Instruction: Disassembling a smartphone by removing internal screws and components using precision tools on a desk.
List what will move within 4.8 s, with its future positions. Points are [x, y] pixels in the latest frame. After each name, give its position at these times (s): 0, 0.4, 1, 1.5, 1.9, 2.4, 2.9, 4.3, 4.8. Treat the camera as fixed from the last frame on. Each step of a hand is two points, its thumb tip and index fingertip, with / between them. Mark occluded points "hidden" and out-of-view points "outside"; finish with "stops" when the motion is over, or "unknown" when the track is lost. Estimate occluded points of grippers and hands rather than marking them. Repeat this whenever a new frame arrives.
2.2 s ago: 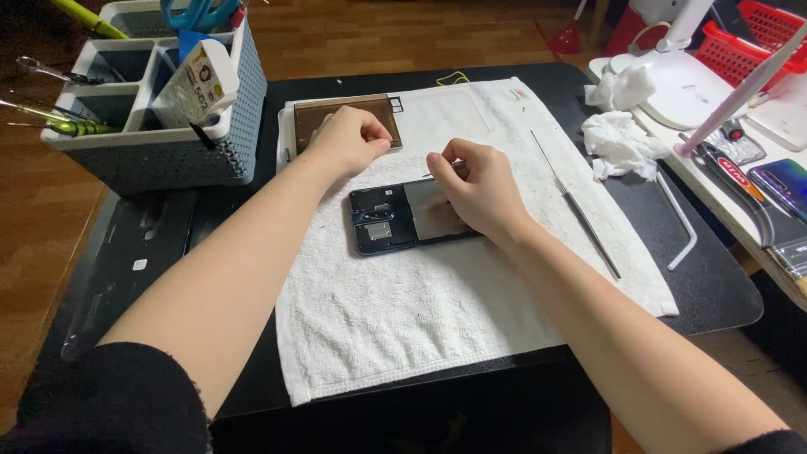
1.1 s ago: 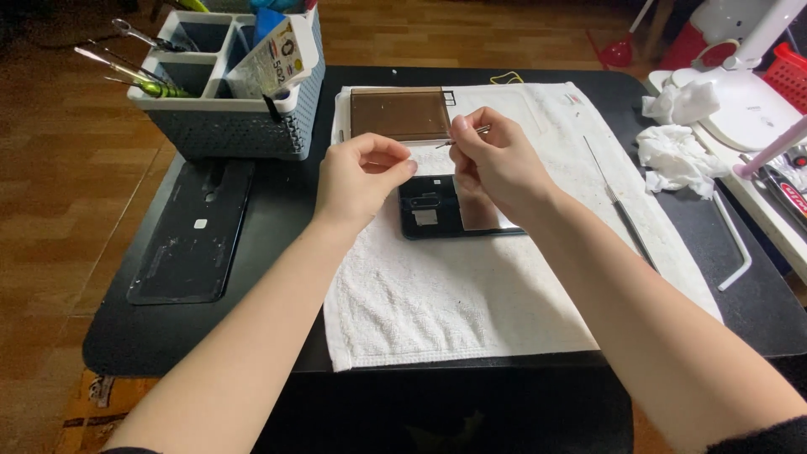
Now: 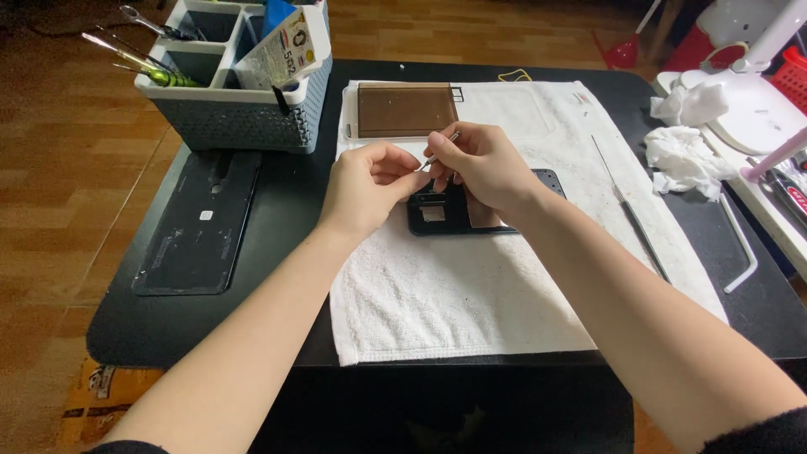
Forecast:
small metal precision screwdriver: [439, 151] [436, 152] [437, 154] [431, 147] [430, 145] [418, 144] [416, 143] [420, 158] [415, 158]
left hand: [427, 177]/[419, 162] [422, 181]/[417, 167] [421, 182]/[412, 170] [416, 179]/[409, 169] [415, 175]/[405, 160] [366, 132]/[392, 144] [341, 132]/[387, 141] [365, 140]/[393, 132] [367, 156]/[371, 128]
right hand: [424, 136]/[425, 155] [420, 142]/[424, 165] [418, 147]/[423, 167] [414, 145]/[422, 170] [413, 147]/[417, 159] [411, 148]/[409, 155] [409, 143]/[408, 152] [410, 162]/[412, 172] [400, 163]/[411, 178]

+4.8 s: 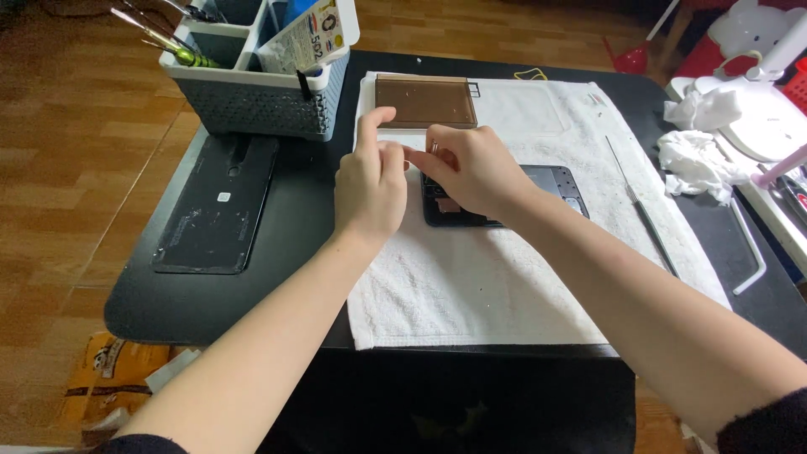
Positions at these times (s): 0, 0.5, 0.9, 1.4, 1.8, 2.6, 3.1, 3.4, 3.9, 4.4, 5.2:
small metal precision screwdriver: [435, 150] [433, 144] [432, 148] [430, 167] hidden hidden hidden hidden [431, 172] [473, 147] [493, 148]
left hand: [389, 145]/[394, 118] [431, 179]/[413, 116] [427, 170]/[426, 120] [392, 183]/[418, 135] [392, 181]/[421, 139] [416, 191]/[424, 137] [426, 180]/[421, 129] [414, 189]/[423, 138] [419, 188]/[428, 144] [454, 146]/[458, 171] [483, 138]/[489, 133]
right hand: [420, 155]/[429, 170] [409, 132]/[441, 182] [428, 159]/[427, 160] [425, 139]/[443, 168] [401, 146]/[424, 170] [405, 147]/[435, 173] [422, 162]/[422, 176] [421, 159]/[426, 179] [428, 152]/[453, 182] [471, 145]/[464, 153] [500, 128]/[495, 164]

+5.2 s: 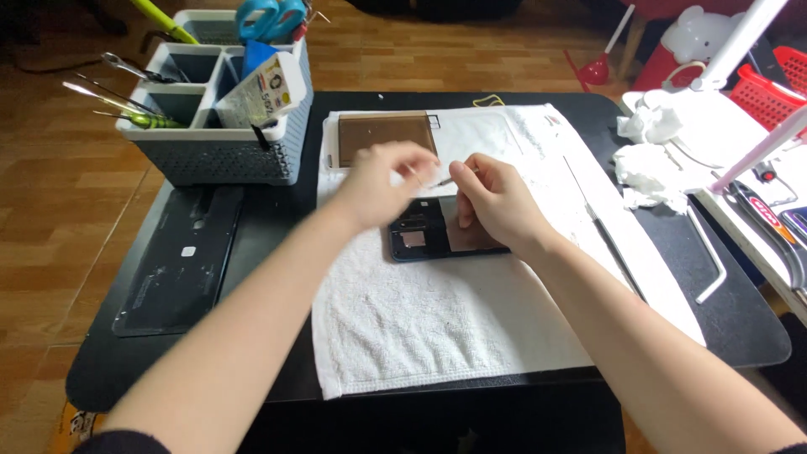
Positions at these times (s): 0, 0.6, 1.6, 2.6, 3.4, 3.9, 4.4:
small metal precision screwdriver: [448, 180] [457, 184] [421, 185] [408, 199] [400, 203] [395, 205] [391, 206]
left hand: [435, 172]/[441, 167] [416, 149]/[420, 144] [386, 196]/[390, 199] [381, 208]/[384, 216] [351, 202]/[355, 198] [353, 229]/[352, 200] [356, 233]/[361, 207]
right hand: [451, 162]/[452, 195] [454, 170]/[452, 194] [420, 179]/[416, 182] [399, 188]/[394, 209] [395, 192]/[385, 204] [384, 222]/[382, 231] [379, 225]/[379, 235]

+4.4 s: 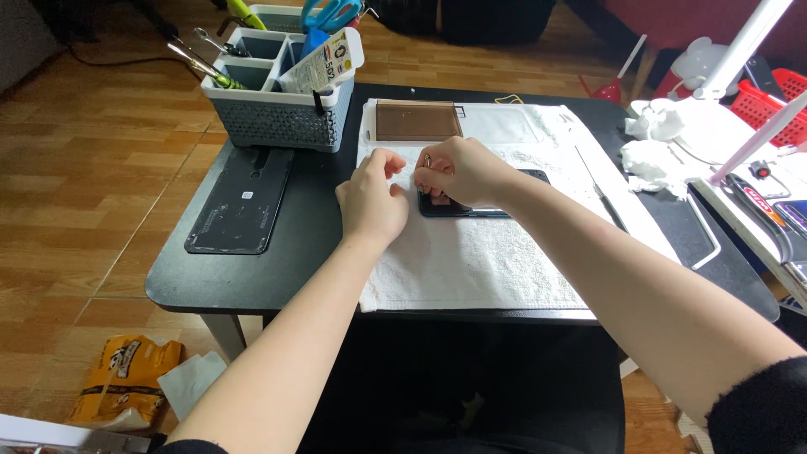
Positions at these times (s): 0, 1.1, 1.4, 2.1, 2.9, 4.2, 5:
left hand: [394, 190]/[401, 166] [412, 194]/[410, 163] [422, 192]/[415, 161] [405, 199]/[416, 153] [401, 197]/[409, 153] [395, 195]/[413, 170] [411, 167]/[420, 156]
right hand: [417, 177]/[416, 187] [413, 151]/[439, 191] [400, 146]/[442, 198] [410, 167]/[426, 186] [431, 181]/[425, 178] [421, 188]/[426, 188] [452, 162]/[457, 177]

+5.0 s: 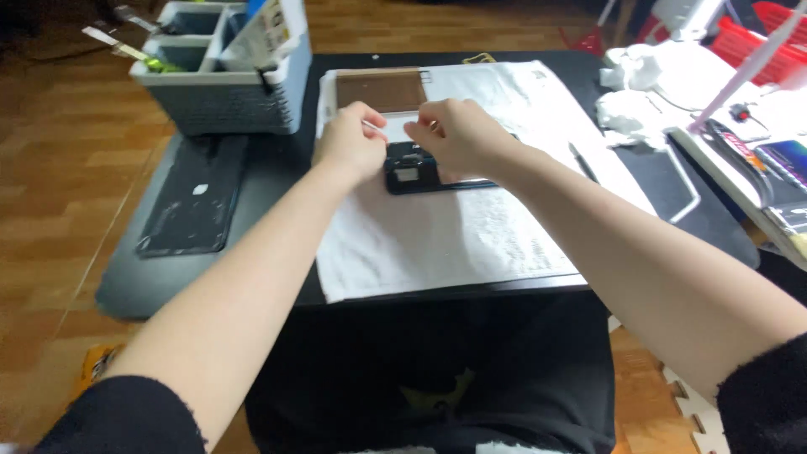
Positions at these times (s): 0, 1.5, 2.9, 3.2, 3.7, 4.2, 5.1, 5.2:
small metal precision screwdriver: hidden [491, 114] [401, 140] [400, 140] [405, 137] stops
left hand: [374, 141]/[383, 128] [406, 103]/[410, 107] [374, 148]/[377, 153] stops
right hand: [413, 132]/[421, 147] [461, 120]/[475, 122] [397, 126]/[388, 133] [398, 126]/[389, 137] [391, 124]/[393, 150] [393, 126]/[391, 149] [400, 135]/[401, 138] [400, 136]/[401, 138]

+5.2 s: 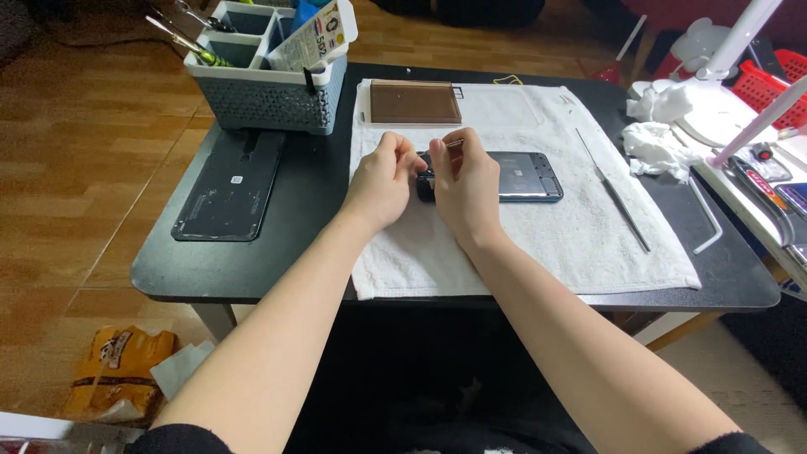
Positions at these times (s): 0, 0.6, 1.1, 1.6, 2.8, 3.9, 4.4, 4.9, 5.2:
small metal precision screwdriver: [446, 145] [444, 150] [440, 153] [436, 162] [434, 164] [432, 160] [421, 162] hidden hidden
left hand: [409, 156]/[414, 161] [417, 155]/[415, 157] [386, 146]/[389, 141] [395, 161]/[402, 151] [396, 163]/[407, 159] [437, 192]/[426, 157] [434, 195]/[424, 162] stops
right hand: [439, 143]/[440, 145] [437, 148]/[431, 150] [429, 161]/[430, 164] [427, 175]/[426, 176] [426, 179]/[425, 178] [429, 173]/[430, 168] [396, 178]/[414, 166] [409, 166]/[434, 192] [416, 173]/[430, 189]

